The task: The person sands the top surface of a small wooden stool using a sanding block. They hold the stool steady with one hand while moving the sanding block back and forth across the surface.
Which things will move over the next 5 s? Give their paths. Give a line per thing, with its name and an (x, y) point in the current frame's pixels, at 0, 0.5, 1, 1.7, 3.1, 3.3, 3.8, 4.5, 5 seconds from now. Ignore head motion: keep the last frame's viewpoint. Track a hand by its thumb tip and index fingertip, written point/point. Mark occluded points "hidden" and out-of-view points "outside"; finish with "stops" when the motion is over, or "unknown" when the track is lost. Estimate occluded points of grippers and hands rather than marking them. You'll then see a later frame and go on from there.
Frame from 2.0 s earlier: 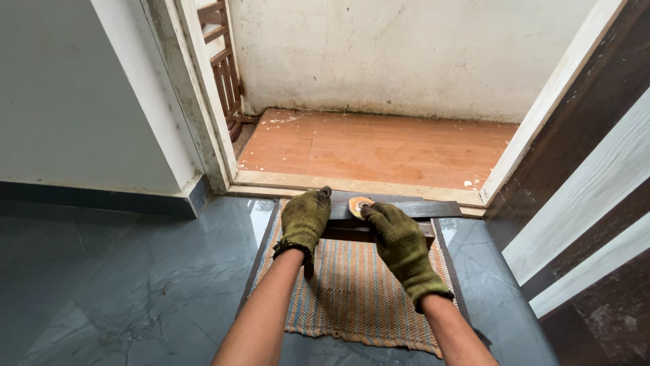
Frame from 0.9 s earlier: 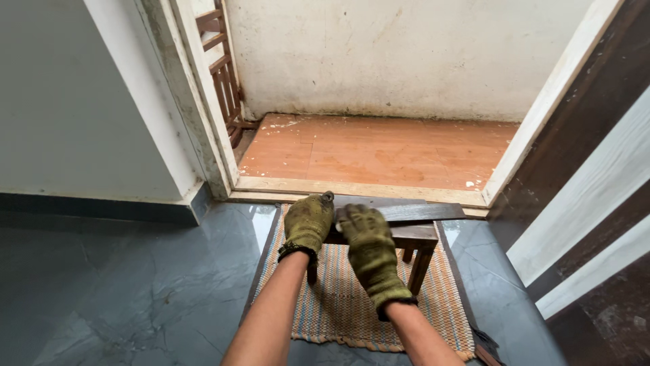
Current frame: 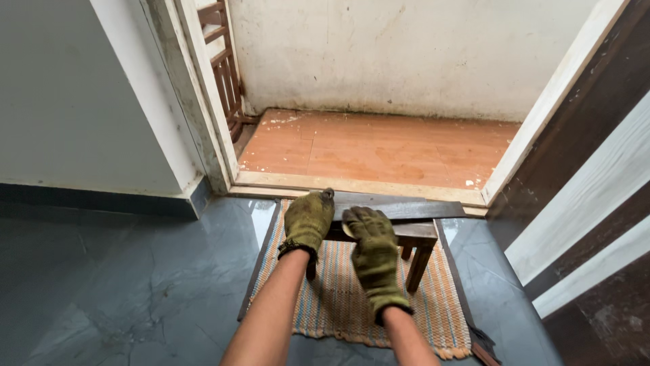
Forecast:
long dark flat metal blade: (394, 210) (397, 216) (399, 216) (398, 213) (397, 214) (399, 213) (406, 216) (408, 218) (399, 217)
small round sanding pad: (349, 228) (349, 230) (361, 231) (357, 225) (351, 225) (362, 220) (367, 223) (374, 229) (369, 226)
right hand: (369, 236)/(357, 215) (371, 233)/(362, 213) (380, 233)/(372, 215) (374, 230)/(365, 209) (364, 227)/(352, 209) (367, 223)/(355, 206) (374, 224)/(362, 208) (377, 228)/(370, 208) (357, 231)/(352, 207)

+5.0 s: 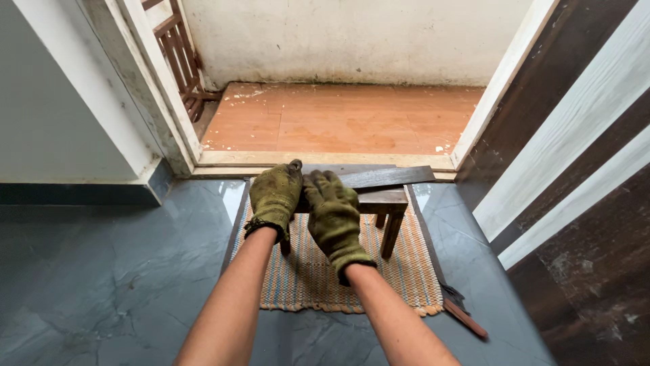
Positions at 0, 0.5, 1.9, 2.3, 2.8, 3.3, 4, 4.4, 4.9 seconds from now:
long dark flat metal blade: (366, 179) (369, 177) (361, 176) (374, 175) (365, 174) (364, 173) (365, 177) (367, 179) (380, 175)
small round sanding pad: (336, 190) (332, 188) (311, 191) (335, 181) (326, 189) (320, 192) (331, 196) (329, 198) (340, 186)
right hand: (324, 196)/(317, 172) (335, 194)/(335, 181) (330, 193)/(324, 174) (343, 182)/(331, 162) (340, 196)/(340, 181) (339, 194)/(337, 176) (344, 193)/(332, 174) (341, 201)/(325, 178) (347, 189)/(334, 171)

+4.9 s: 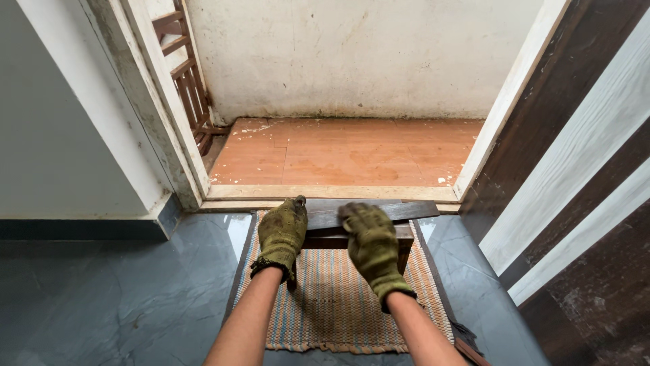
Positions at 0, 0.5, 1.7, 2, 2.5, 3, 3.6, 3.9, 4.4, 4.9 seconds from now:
long dark flat metal blade: (386, 212) (380, 211) (370, 215) (370, 215) (368, 217) (371, 214) (380, 215) (366, 217) (346, 224) (348, 225)
small round sanding pad: (347, 224) (334, 228) (316, 232) (308, 240) (314, 231) (325, 231) (346, 227) (401, 221) (407, 228) (400, 234)
left hand: (302, 202)/(295, 213) (302, 201)/(296, 216) (296, 199)/(297, 213) (299, 199)/(294, 210) (297, 201)/(297, 214) (297, 200)/(299, 213) (299, 204)/(291, 209) (298, 205)/(293, 211) (277, 213)/(283, 215) (274, 203)/(271, 220)
right hand: (354, 227)/(342, 209) (341, 232)/(327, 214) (338, 237)/(322, 214) (336, 238)/(323, 216) (337, 238)/(325, 209) (344, 228)/(338, 213) (356, 230)/(366, 218) (394, 227)/(401, 210) (419, 239)/(412, 219) (407, 243)/(421, 226)

